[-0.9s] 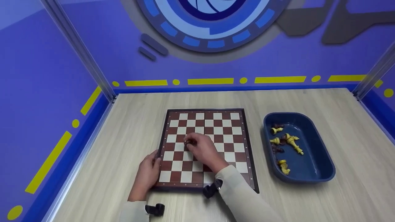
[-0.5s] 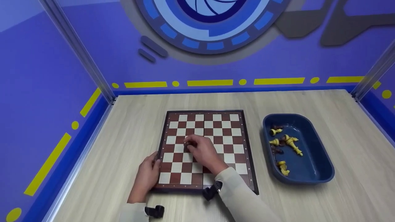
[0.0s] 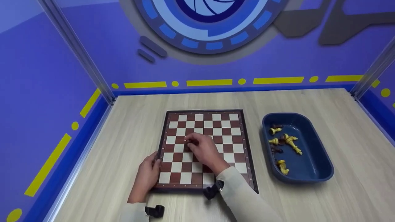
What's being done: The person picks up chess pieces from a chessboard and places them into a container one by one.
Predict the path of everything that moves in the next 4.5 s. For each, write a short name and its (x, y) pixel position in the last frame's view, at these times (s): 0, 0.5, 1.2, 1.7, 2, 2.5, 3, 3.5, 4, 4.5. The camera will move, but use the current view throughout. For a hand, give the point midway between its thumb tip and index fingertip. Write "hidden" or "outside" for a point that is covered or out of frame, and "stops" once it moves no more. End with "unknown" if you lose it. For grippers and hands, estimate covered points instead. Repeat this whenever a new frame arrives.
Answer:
dark brown chess piece: (188, 142) (193, 143) (200, 147) (205, 145) (208, 143) (214, 141) (220, 138) (229, 134) (238, 131) (250, 128)
right hand: (189, 143) (194, 143) (201, 145) (206, 144) (210, 142) (215, 139) (221, 137) (231, 132) (241, 129) (253, 127)

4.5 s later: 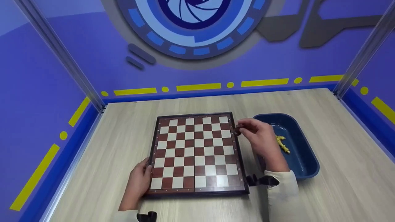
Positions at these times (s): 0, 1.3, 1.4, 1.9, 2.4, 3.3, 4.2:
dark brown chess piece: (238, 129) (263, 129) (263, 129) (264, 131) (268, 133) (270, 137) (270, 138)
right hand: (241, 128) (265, 125) (266, 126) (268, 129) (271, 132) (273, 134) (269, 132)

